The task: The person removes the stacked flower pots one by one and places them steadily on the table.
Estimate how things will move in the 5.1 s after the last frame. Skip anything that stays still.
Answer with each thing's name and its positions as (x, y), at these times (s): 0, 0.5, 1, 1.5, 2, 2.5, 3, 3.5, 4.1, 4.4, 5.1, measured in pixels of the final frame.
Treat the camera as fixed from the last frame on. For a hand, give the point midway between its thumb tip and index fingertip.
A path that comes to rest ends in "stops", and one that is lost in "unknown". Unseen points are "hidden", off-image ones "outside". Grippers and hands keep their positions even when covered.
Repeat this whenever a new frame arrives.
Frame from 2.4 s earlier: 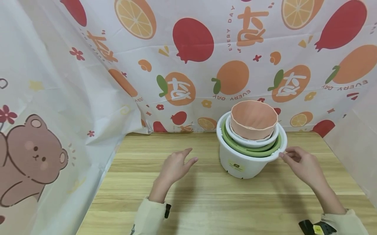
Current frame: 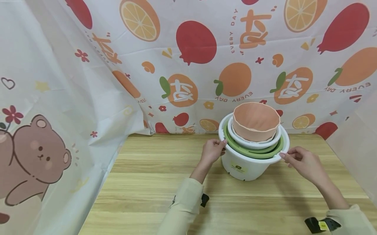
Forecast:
right hand: (275, 155) (279, 147) (282, 134) (275, 120) (271, 119) (270, 118) (271, 118) (272, 118) (271, 119) (271, 118) (278, 111)

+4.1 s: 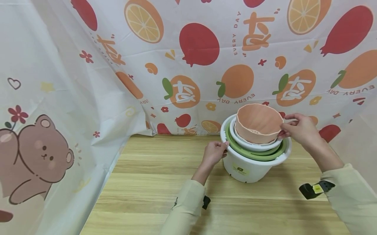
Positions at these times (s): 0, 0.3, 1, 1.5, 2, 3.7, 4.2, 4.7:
peach pink flower pot: (259, 123) (260, 123) (262, 118) (266, 113) (280, 107) (323, 118) (328, 124) (324, 131)
right hand: (274, 121) (274, 120) (280, 112) (287, 105) (302, 101) (355, 120) (357, 126) unknown

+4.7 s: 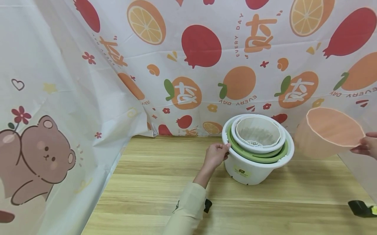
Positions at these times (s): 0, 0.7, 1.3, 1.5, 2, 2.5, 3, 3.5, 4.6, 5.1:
peach pink flower pot: (328, 131) (320, 146) (309, 155) (305, 156) (301, 158) (299, 157) (297, 155) (297, 153) (295, 144) (295, 145)

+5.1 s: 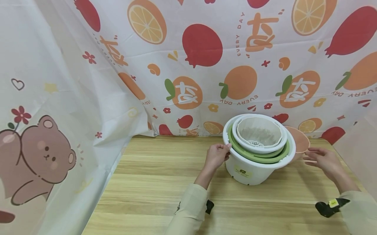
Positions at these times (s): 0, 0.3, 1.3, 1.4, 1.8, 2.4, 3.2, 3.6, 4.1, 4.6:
right hand: (298, 151) (299, 150) (290, 138) (289, 136) (282, 130) (273, 129) (266, 129) stops

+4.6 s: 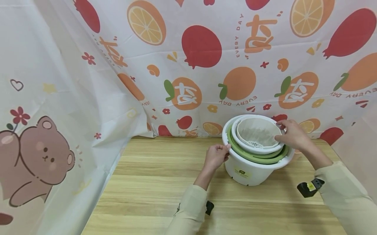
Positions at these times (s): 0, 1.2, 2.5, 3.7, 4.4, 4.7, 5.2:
cream ribbed flower pot: (259, 133) (259, 132) (262, 130) (264, 129) (267, 125) (270, 124) (275, 121)
right hand: (267, 131) (268, 129) (274, 126) (278, 125) (284, 119) (288, 116) (296, 111)

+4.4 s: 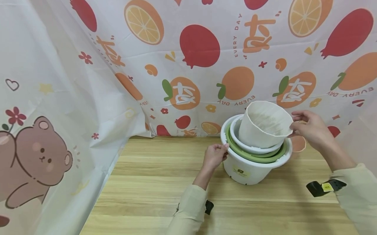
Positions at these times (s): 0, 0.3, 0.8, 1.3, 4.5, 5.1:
cream ribbed flower pot: (266, 125) (268, 123) (273, 121) (286, 116) (312, 170) (306, 175)
right hand: (282, 119) (286, 115) (294, 111) (310, 107) (333, 169) (325, 177)

